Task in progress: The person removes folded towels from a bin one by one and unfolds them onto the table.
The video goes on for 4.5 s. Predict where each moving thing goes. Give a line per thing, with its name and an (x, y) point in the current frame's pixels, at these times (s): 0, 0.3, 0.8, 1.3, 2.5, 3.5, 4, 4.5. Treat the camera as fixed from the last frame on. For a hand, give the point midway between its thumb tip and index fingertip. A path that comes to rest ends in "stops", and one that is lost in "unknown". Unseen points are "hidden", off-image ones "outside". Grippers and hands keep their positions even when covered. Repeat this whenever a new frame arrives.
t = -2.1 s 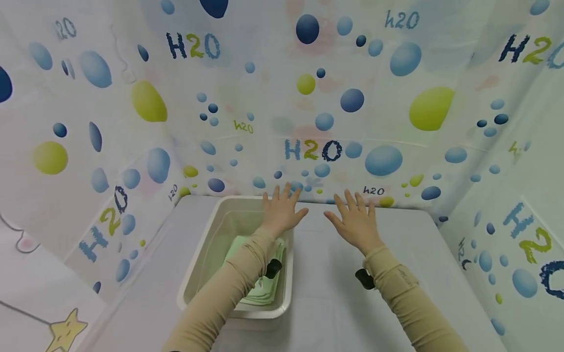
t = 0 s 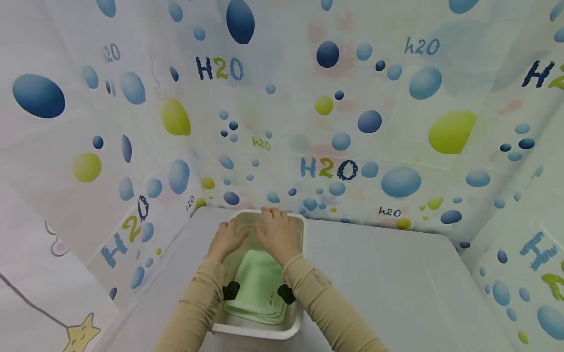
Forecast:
light green towel: (257, 286) (257, 286) (257, 286) (257, 286) (257, 286) (257, 286) (228, 277) (229, 284)
left hand: (233, 224) (229, 221) stops
right hand: (253, 216) (249, 218) (249, 223) (243, 228) unknown

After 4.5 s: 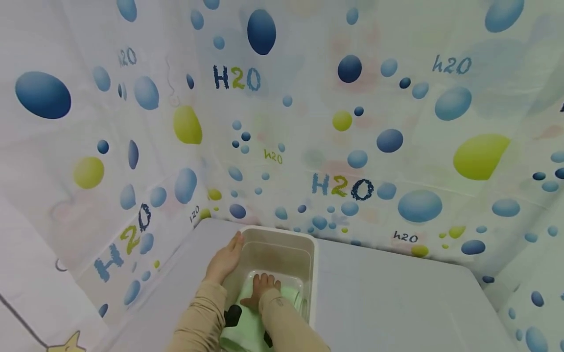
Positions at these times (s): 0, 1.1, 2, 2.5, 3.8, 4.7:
light green towel: (253, 317) (258, 300) (267, 265) (286, 263) (338, 274) (352, 261)
left hand: (233, 233) (231, 233) (247, 227) (282, 230) (319, 246) (295, 268)
right hand: (241, 288) (241, 270) (262, 243) (284, 242) (341, 242) (367, 220)

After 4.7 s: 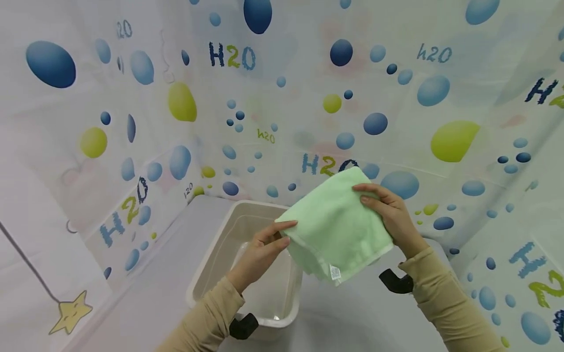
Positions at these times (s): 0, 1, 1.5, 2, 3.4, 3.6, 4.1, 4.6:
light green towel: (335, 226) (355, 222) (366, 231) (363, 257) (342, 274) stops
left hand: (286, 233) (321, 209) (332, 217) (332, 240) (316, 266) (318, 267) (341, 296) (339, 297)
right hand: (350, 194) (369, 207) (379, 221) (370, 246) (351, 267) (350, 267) (351, 266) (355, 268)

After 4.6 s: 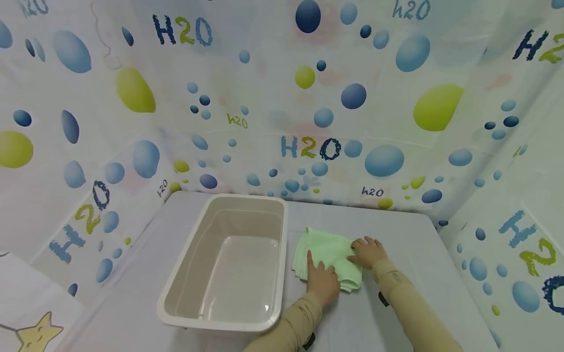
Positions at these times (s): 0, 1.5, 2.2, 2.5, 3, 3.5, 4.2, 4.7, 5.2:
light green towel: (329, 257) (332, 253) (334, 252) (334, 251) (335, 252) (337, 252) (336, 252) (339, 256) (355, 261)
left hand: (328, 283) (310, 265) (309, 262) (308, 263) (308, 265) (312, 266) (308, 266) stops
right hand: (343, 252) (345, 278) (337, 278) (321, 264) (304, 244) (312, 244) (314, 249) (346, 252) (376, 269)

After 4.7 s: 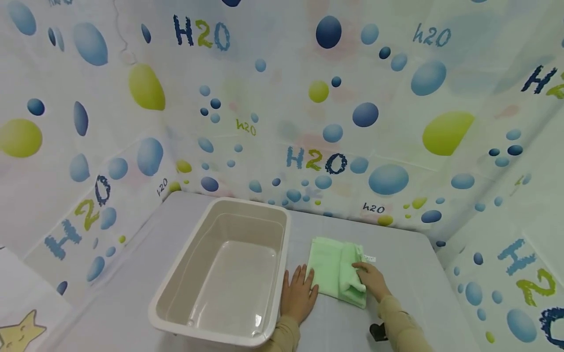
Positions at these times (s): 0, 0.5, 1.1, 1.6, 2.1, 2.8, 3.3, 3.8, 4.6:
light green towel: (339, 270) (355, 276) (361, 277) (363, 277) (365, 277) (355, 274) (349, 273) (353, 275) (346, 276)
left hand: (309, 277) (308, 276) (309, 277) (307, 276) (309, 278) (321, 309) (322, 317) (303, 268) (297, 272)
right hand: (347, 267) (376, 286) (401, 288) (392, 290) (355, 283) (343, 268) (339, 269) (368, 284) (367, 277)

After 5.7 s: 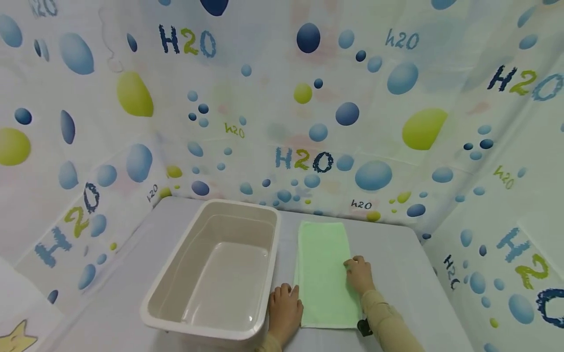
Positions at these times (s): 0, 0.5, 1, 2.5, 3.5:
light green towel: (325, 272) (324, 272) (328, 270) (339, 272) (350, 275)
right hand: (339, 266) (307, 260) (291, 259) (365, 265) (393, 267)

